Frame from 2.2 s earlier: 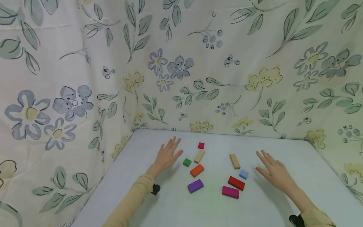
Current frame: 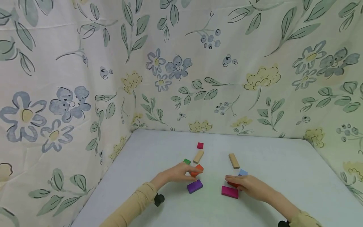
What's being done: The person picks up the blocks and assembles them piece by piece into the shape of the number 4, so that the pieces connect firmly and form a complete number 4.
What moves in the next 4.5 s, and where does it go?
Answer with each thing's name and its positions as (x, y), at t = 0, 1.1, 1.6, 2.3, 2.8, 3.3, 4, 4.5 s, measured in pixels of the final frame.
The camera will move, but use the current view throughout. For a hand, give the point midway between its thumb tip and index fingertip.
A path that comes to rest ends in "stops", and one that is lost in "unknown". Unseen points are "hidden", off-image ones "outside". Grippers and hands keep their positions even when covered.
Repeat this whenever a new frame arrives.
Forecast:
purple rectangular block: (195, 186) (195, 187) (196, 187) (197, 189) (198, 187) (203, 184) (210, 179) (212, 179)
magenta rectangular block: (230, 192) (229, 193) (228, 194) (227, 197) (223, 193) stops
left hand: (199, 178) (196, 189) (195, 188) (196, 190) (196, 189) (201, 186) (210, 181) (212, 181)
right hand: (231, 186) (228, 194) (228, 196) (226, 198) (224, 193) stops

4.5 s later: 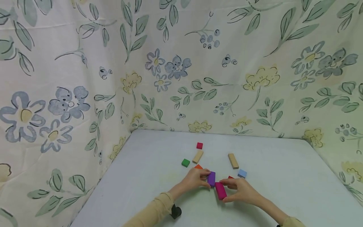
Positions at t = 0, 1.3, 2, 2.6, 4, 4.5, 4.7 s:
magenta rectangular block: (221, 191) (217, 194) (215, 196) (213, 196) stops
left hand: (211, 181) (211, 183) (210, 182) (210, 182) (209, 182) (214, 191) (215, 193)
right hand: (221, 192) (217, 196) (214, 198) (213, 199) (213, 198) (216, 197) (216, 197)

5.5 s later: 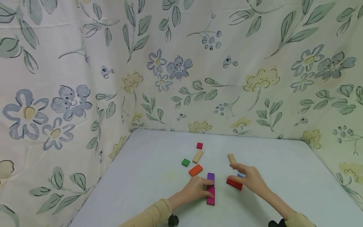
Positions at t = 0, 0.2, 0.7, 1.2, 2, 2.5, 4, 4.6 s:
right hand: (230, 173) (235, 170) (242, 168) (248, 169) (246, 174) (244, 177) (246, 177) (244, 173)

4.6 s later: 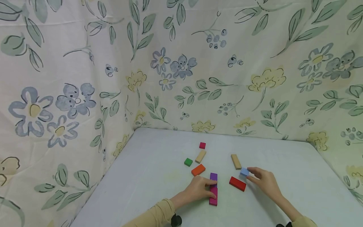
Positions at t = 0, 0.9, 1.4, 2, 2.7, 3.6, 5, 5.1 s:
light blue square block: (244, 172) (236, 169) (229, 166) (224, 164) (219, 164) (215, 168) stops
right hand: (248, 174) (239, 171) (232, 168) (226, 166) (221, 166) (217, 169) (216, 171) (216, 171)

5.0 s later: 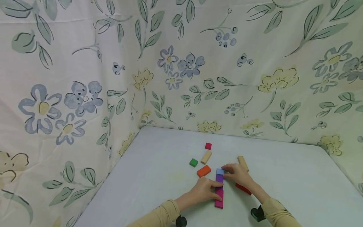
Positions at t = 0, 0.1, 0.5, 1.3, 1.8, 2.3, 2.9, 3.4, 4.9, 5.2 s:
right hand: (222, 173) (222, 173) (222, 173) (235, 167) (247, 169) (257, 172) (260, 176) (257, 182) (252, 191) (252, 192)

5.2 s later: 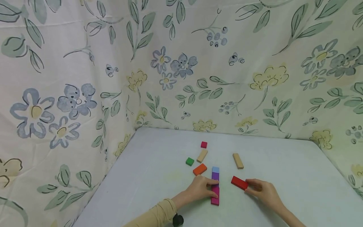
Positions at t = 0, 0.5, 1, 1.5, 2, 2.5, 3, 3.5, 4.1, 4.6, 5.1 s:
red rectangular block: (239, 183) (240, 183) (240, 183) (240, 183) (240, 180) (240, 174) (239, 170) (236, 166) (233, 164) (231, 166) (230, 170)
right hand: (246, 188) (246, 188) (247, 188) (247, 187) (247, 183) (247, 176) (246, 173) (243, 169) (240, 167) (238, 168) (236, 171)

